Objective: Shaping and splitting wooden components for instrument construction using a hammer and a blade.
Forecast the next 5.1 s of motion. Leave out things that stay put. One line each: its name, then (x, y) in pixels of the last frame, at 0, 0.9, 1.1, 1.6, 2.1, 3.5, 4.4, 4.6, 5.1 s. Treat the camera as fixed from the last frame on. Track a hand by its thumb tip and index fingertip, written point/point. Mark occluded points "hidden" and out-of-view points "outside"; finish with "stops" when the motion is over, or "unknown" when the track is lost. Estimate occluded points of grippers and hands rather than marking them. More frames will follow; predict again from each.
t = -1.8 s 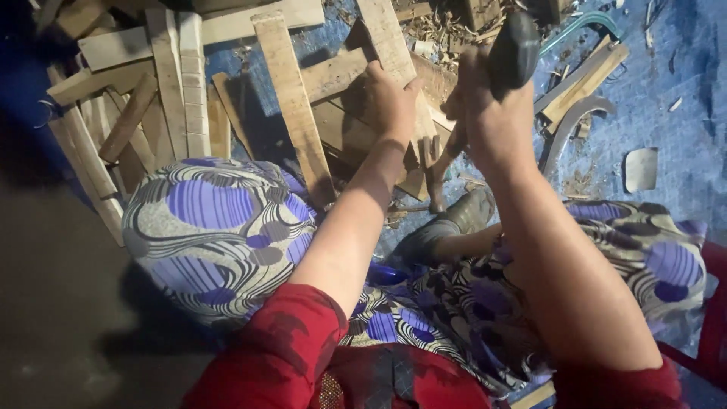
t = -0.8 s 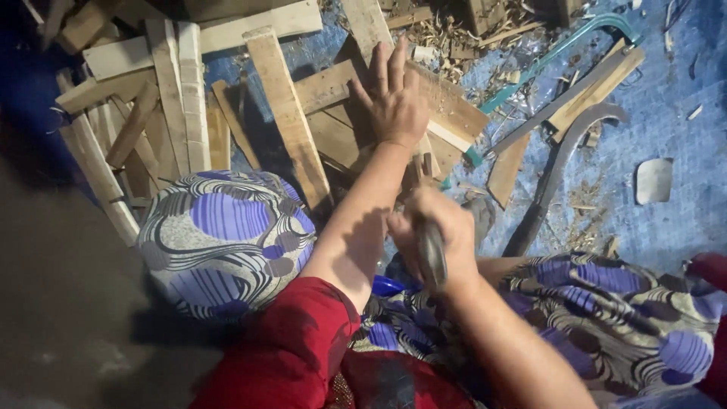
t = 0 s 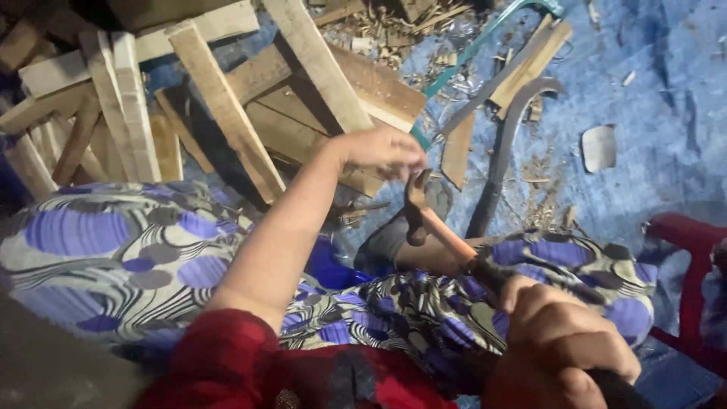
claw hammer with black grip: (483, 270) (494, 268) (491, 270) (447, 273) (422, 220) (493, 128) (397, 146) (523, 138) (486, 138)
long pale wooden slat: (324, 68) (324, 68) (324, 68) (321, 74) (342, 123) (314, 148) (309, 144) (317, 148) (320, 155)
T-shaped piece of nailed wooden slats: (227, 105) (227, 105) (227, 105) (227, 105) (287, 2) (313, 35) (318, 15) (322, 31) (331, 34)
left hand: (416, 156)/(420, 160) (495, 61)/(477, 78) (416, 81)/(410, 74) (376, 124)/(317, 88) (337, 150)/(324, 112) (297, 164)/(296, 139) (291, 160)/(292, 132) (295, 158)/(298, 135) (296, 162)/(303, 137)
right hand: (572, 376)/(547, 375) (538, 331)/(528, 329) (536, 337)/(529, 336) (494, 304)/(492, 312) (473, 203)/(445, 225) (421, 192)/(425, 170) (382, 182)/(388, 172) (429, 191)/(428, 170) (421, 207)/(418, 190)

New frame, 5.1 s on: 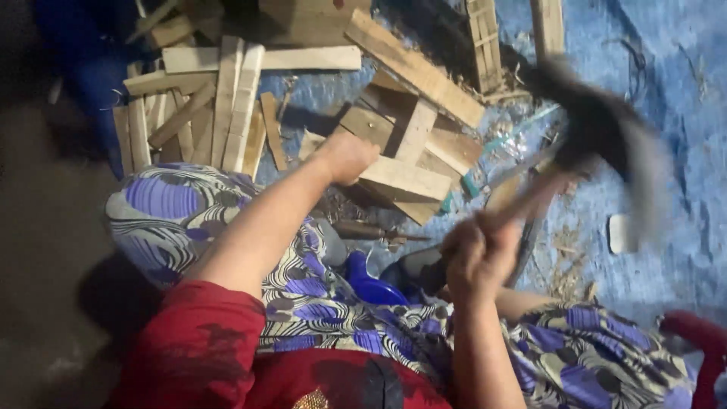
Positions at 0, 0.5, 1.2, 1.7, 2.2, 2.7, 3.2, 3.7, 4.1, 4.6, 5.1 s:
claw hammer with black grip: (545, 182) (480, 184) (538, 183) (483, 197) (469, 237) (511, 208) (510, 142) (477, 106) (486, 103) (512, 121) (489, 142)
long pale wooden slat: (381, 170) (381, 158) (402, 138) (404, 144) (407, 178) (427, 172) (432, 157) (427, 161) (430, 157) (427, 162) (419, 165)
T-shaped piece of nailed wooden slats: (418, 74) (421, 69) (389, 74) stops
left hand: (352, 174)/(364, 154) (361, 159)/(364, 147) (373, 162)/(377, 137) (389, 167)/(397, 169) (402, 197)/(398, 182) (418, 186)/(412, 169) (417, 191)/(412, 157) (416, 187)/(417, 151) (421, 190)/(420, 156) (488, 128)/(485, 95) (483, 130)/(464, 115)
right hand: (474, 229)/(472, 215) (447, 217)/(452, 212) (492, 215)/(487, 211) (463, 229)/(485, 193) (448, 244)/(445, 213) (504, 188)/(530, 199) (531, 104)/(509, 135) (492, 48)/(482, 76) (503, 59)/(499, 69) (527, 92)/(525, 94) (488, 124)/(490, 130)

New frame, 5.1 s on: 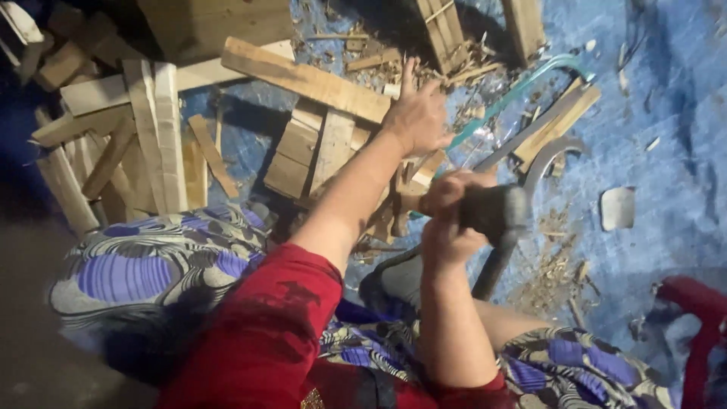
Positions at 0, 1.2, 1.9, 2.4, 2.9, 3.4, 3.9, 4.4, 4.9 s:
claw hammer with black grip: (454, 207) (580, 364) (585, 358) (489, 217) (483, 127) (481, 110) (452, 171) (436, 203) (484, 340)
long pale wooden slat: (392, 182) (411, 194) (411, 194) (411, 194) (409, 167) (416, 157) (391, 198) (387, 215) (390, 195)
left hand: (458, 133)/(435, 115) (473, 217)/(471, 221) (430, 141)/(422, 153) (357, 132)/(352, 131) (378, 173)/(379, 159) (395, 201)/(387, 168) (435, 96)/(429, 80) (427, 107)/(423, 118) (439, 117)/(438, 100)
right hand: (452, 186)/(455, 190) outside/(635, 404) (668, 408)/(623, 397) (546, 170)/(519, 199) (545, 46)/(523, 65) (530, 23)/(507, 39) (440, 144)/(432, 170) (414, 192)/(415, 197) (514, 405)/(487, 375)

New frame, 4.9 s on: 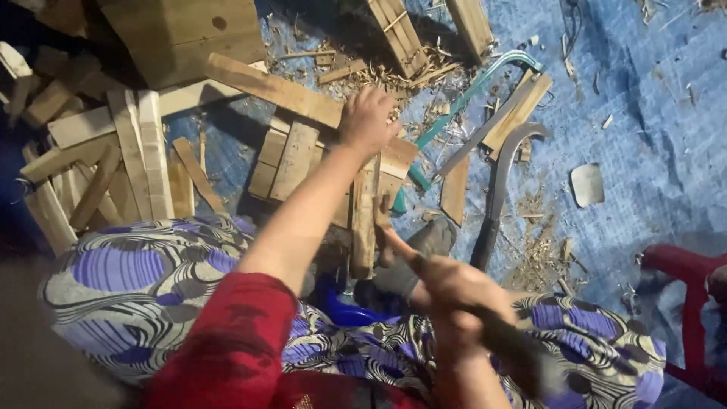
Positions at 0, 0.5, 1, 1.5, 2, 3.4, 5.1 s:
claw hammer with black grip: (437, 278) (551, 307) (560, 313) (567, 313) (558, 308) (506, 290) (505, 291)
left hand: (398, 122)/(394, 107) (437, 216)/(450, 219) (457, 212)/(469, 213) (493, 185)/(503, 179) (416, 110)/(414, 102) (329, 142)/(322, 141) unknown
right hand: (465, 323)/(447, 313) outside/(617, 371) (618, 392)/(565, 372) (637, 361)/(599, 353) (613, 342)/(591, 339) (552, 279)/(548, 285) (549, 279)/(545, 285)

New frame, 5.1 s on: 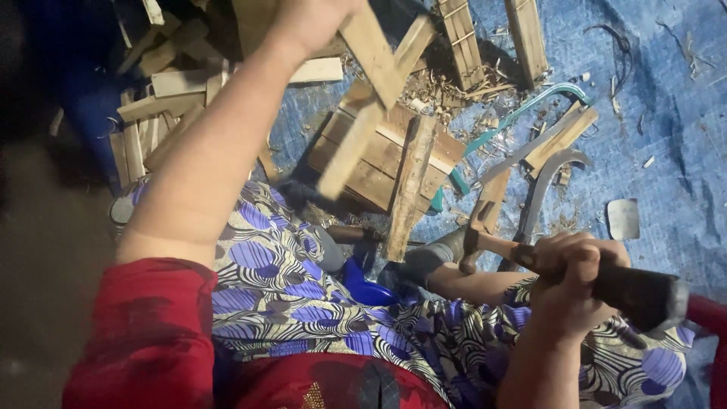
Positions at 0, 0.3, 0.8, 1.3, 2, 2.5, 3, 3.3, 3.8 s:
claw hammer with black grip: (540, 259) (535, 259) (526, 249) (491, 191) (482, 196) (449, 244) (384, 146) (365, 148) (360, 137)
T-shaped piece of nailed wooden slats: hidden (364, 130) (359, 138) (367, 115) (367, 116) (365, 117) (360, 109) (354, 109) (354, 106)
right hand: (586, 250)/(581, 258) (583, 241)/(579, 257) (581, 249)/(558, 237) (534, 194)/(508, 183) (501, 204)/(491, 193) (446, 232)/(455, 219) (366, 195)/(393, 152) (356, 186)/(374, 148) (351, 186)/(366, 144)

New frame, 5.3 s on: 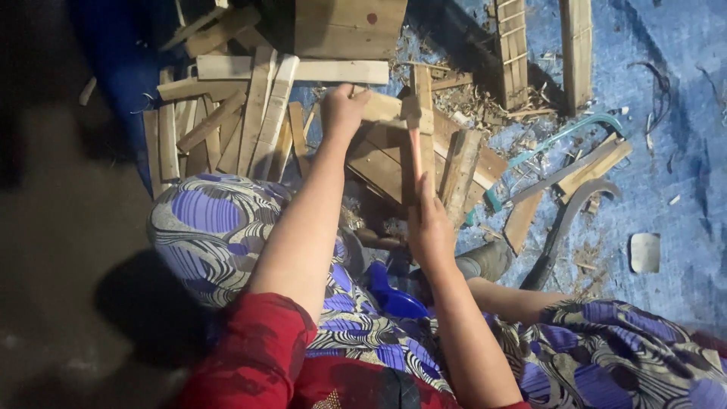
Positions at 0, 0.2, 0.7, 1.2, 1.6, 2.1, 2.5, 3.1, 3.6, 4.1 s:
claw hammer with black grip: (417, 168) (413, 161) (450, 165) (444, 166) (466, 159) (448, 160) (496, 224) (528, 226) (492, 115) (456, 94)
T-shaped piece of nailed wooden slats: (415, 118) (417, 116) (416, 122) (415, 124) (414, 123) (414, 122) (425, 132) (405, 148) stops
left hand: (365, 95)/(357, 94) (367, 87)/(359, 89) (358, 93)/(351, 97) (355, 99)/(348, 101) (352, 102)/(343, 104) (359, 101)/(355, 98) (417, 118)/(425, 89) (418, 110)/(411, 77) (404, 135)/(382, 114) (400, 136)/(385, 112)
right hand: (413, 210)/(425, 175) (408, 209)/(424, 172) (427, 203)/(458, 168) (420, 204)/(448, 170) (439, 196)/(472, 164) (432, 202)/(462, 162) (566, 263)/(487, 213) (504, 222)/(516, 213) (488, 99)/(472, 115) (452, 49)/(454, 56)

